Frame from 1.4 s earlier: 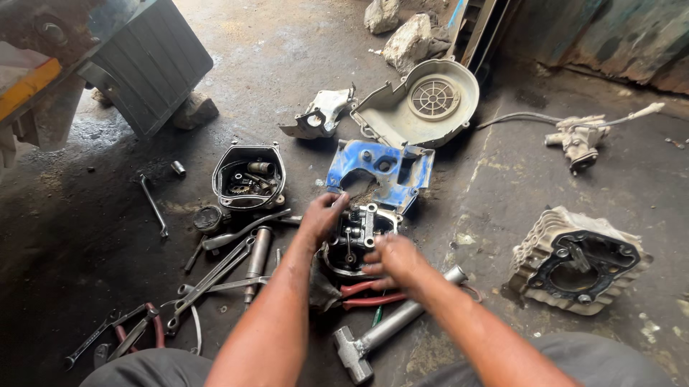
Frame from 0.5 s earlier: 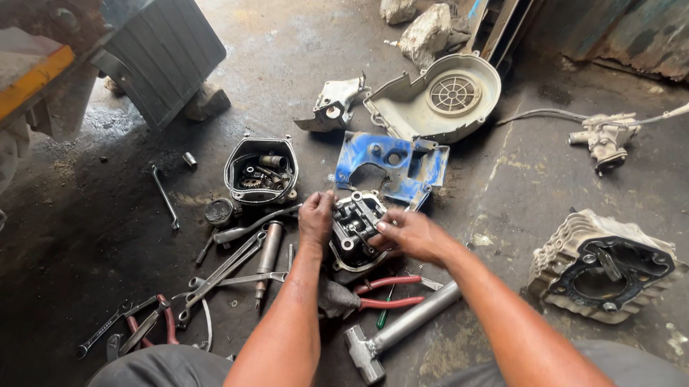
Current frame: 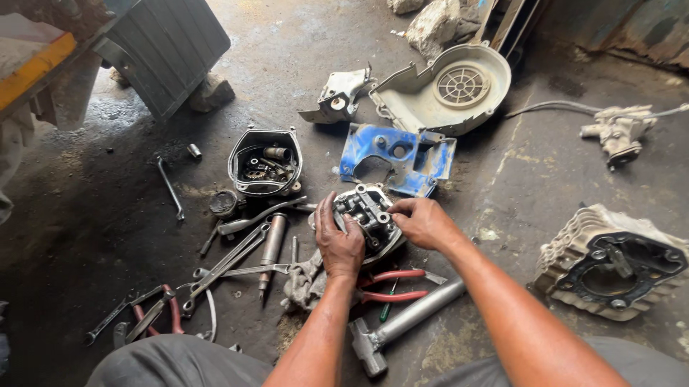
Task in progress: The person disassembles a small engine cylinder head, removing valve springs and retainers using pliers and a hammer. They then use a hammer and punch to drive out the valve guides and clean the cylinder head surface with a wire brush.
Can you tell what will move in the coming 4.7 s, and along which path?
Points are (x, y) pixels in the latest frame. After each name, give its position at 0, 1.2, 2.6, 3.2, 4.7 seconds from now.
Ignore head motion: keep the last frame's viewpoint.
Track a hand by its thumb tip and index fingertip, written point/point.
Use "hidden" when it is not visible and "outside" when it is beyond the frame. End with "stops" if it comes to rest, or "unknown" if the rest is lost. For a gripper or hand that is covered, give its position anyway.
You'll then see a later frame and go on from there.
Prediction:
left hand: (346, 217)/(330, 192) (348, 209)/(346, 193) stops
right hand: (394, 215)/(390, 211) (401, 217)/(397, 222) (400, 212)/(401, 228) stops

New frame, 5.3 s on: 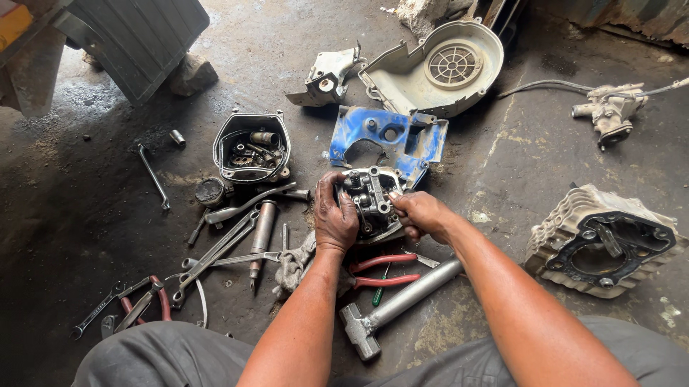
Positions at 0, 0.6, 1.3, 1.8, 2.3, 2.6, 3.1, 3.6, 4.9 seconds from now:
red-handled combination pliers: (378, 271) (378, 271) (378, 271) (378, 271) (378, 271) (378, 271) (378, 271) (379, 268) (416, 237)
left hand: (345, 195)/(340, 176) (345, 195)/(341, 176) (345, 196)/(341, 177) (346, 195)/(341, 175) (346, 195)/(341, 176) (344, 194)/(341, 176) (352, 197)/(343, 179) (385, 243)/(387, 174) (380, 233)/(370, 156)
right hand: (391, 194)/(401, 213) (395, 195)/(401, 216) (392, 190)/(404, 216) (391, 193)/(398, 216) (389, 194)/(388, 208) (388, 196)/(386, 206) (406, 227)/(419, 244) (372, 277)/(380, 271) (416, 265)/(407, 254)

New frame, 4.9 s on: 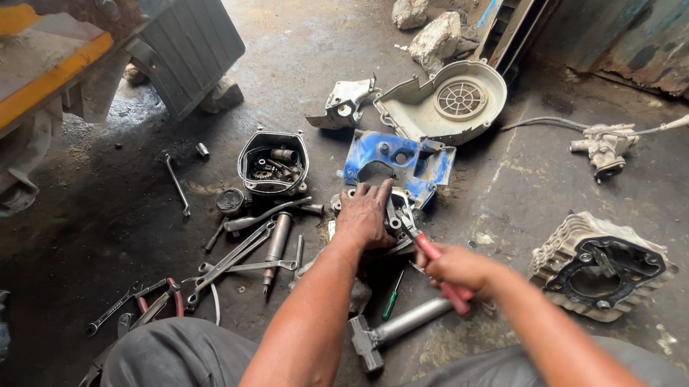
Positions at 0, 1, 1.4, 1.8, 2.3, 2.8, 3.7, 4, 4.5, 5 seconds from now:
engine cylinder head: (385, 218) (390, 211) (391, 213) (390, 214) (392, 214) (394, 208) (397, 210) (384, 218) stops
red-handled combination pliers: (427, 250) (411, 255) (426, 249) (418, 251) (438, 242) (442, 236) (443, 234) (449, 238) (441, 240) (431, 255)
steel hammer: (409, 320) (409, 320) (409, 320) (409, 320) (409, 320) (409, 320) (409, 320) (409, 320) (443, 311) (558, 272)
left hand: (394, 245)/(387, 174) (394, 240)/(387, 175) (396, 240)/(389, 176) (396, 242)/(389, 176) (395, 240)/(389, 175) (399, 229)/(388, 171) (402, 229)/(391, 169) (435, 217)/(409, 216) (444, 209)/(433, 223) (439, 229)/(433, 250)
right hand: (427, 276)/(419, 266) (399, 272)/(393, 250) (420, 267)/(410, 253) (410, 263)/(405, 253) (447, 265)/(429, 253) (442, 257)/(426, 246) (430, 243)/(428, 244) (442, 224)/(435, 243) (417, 345)/(408, 316) (529, 298)/(511, 287)

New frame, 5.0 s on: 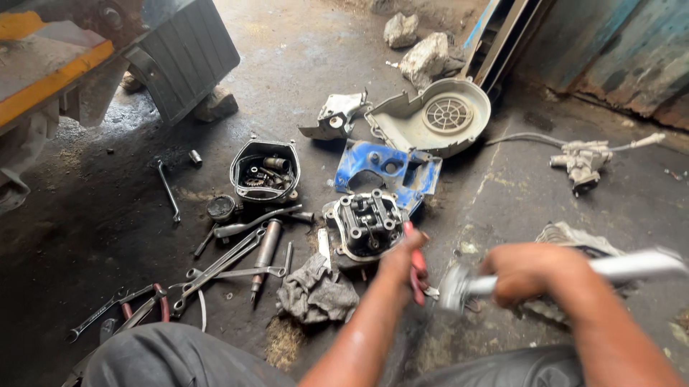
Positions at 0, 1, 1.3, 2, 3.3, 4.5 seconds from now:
red-handled combination pliers: (416, 261) (432, 242) (437, 253) (443, 251) (426, 290) (387, 292)
steel hammer: (533, 277) (438, 214) (464, 224) (449, 222) (507, 205) (507, 198)
short steel rocker shaft: hidden hidden hidden hidden (456, 210) (394, 221)
left hand: (423, 236)/(418, 257) (460, 248)/(441, 243) (475, 255)/(454, 242) (469, 263)/(443, 247) (436, 300)/(407, 266) (389, 208)/(391, 229)
right hand: (507, 303)/(491, 293) (410, 225)/(403, 213) (427, 244)/(426, 227) (420, 234)/(417, 222) (447, 193)/(444, 194) (416, 215)/(411, 216)

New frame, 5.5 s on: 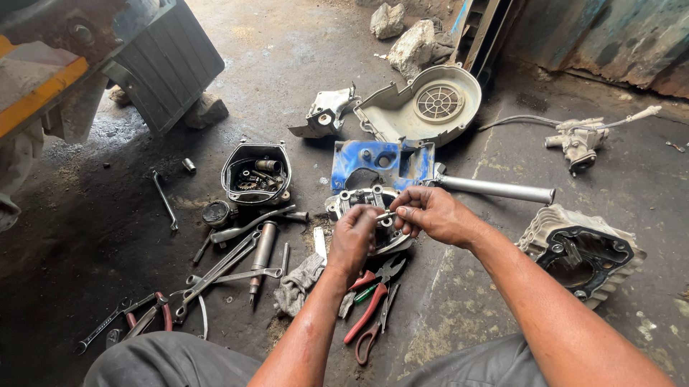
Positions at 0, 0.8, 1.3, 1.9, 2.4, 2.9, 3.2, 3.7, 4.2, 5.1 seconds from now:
dirty grey rag: (301, 285) (301, 285) (301, 285) (301, 285) (301, 285) (301, 285) (301, 285) (301, 285) (301, 285) (330, 334)
short steel rocker shaft: (380, 217) (376, 219) (375, 220) (377, 217) (352, 215) hidden hidden hidden hidden hidden
thin steel bolt: (393, 213) (392, 214) (391, 214) (390, 214) hidden hidden hidden (456, 277) stops
small metal rocker arm: hidden hidden hidden hidden hidden (369, 237) (369, 239) (372, 235) (260, 169) hidden
left hand: (369, 205)/(384, 213) (364, 204)/(382, 216) (366, 205)/(385, 216) (374, 215)/(384, 211) (353, 210)/(355, 207) (303, 186)/(296, 190) (384, 246)/(365, 245) (383, 230)/(382, 239) (268, 170)/(268, 184) (306, 210)/(308, 198)
right hand: (399, 211)/(393, 212) (399, 212)/(393, 214) (399, 212)/(393, 215) (398, 214)/(393, 215) (431, 248)/(422, 251) (429, 261)/(433, 266) (413, 258)/(438, 263) (415, 249)/(426, 248) (419, 251)/(426, 248) (381, 349)/(357, 317)

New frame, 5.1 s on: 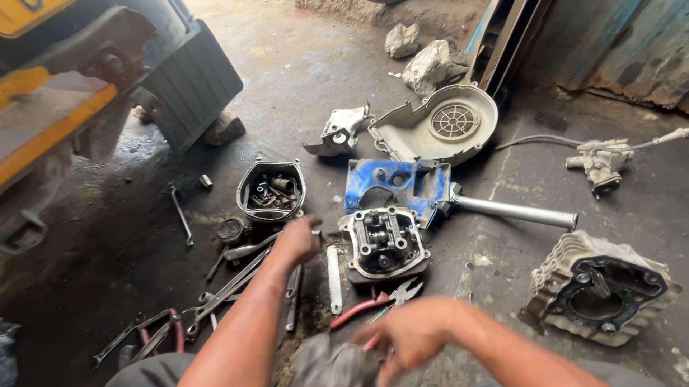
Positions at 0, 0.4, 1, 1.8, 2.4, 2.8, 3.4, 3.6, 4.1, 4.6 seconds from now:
steel hammer: (506, 210) (494, 210) (483, 194) (446, 168) (418, 136) (495, 216) (431, 212) (425, 191) (411, 113) (482, 176)
long tubular steel socket: (312, 231) (328, 210) (354, 176) (360, 171) (357, 171) (348, 174) (357, 175) (358, 176) (356, 173) (350, 167)
left hand: (314, 230)/(317, 217) (308, 231)/(310, 229) (367, 169)/(361, 159) (367, 179)/(360, 167) (367, 180)/(360, 170) (359, 179)/(355, 174) (362, 187)/(359, 175) (366, 185)/(357, 175) (366, 184)/(358, 178) (355, 179)/(346, 163)
right hand: (388, 385)/(364, 346) (475, 221)/(477, 196) (468, 189)/(475, 195) (422, 140)/(433, 142) (379, 114)/(405, 107) (467, 205)/(490, 207) (405, 206)/(423, 189) (400, 189)/(417, 171) (391, 125)/(412, 112) (464, 184)/(482, 143)

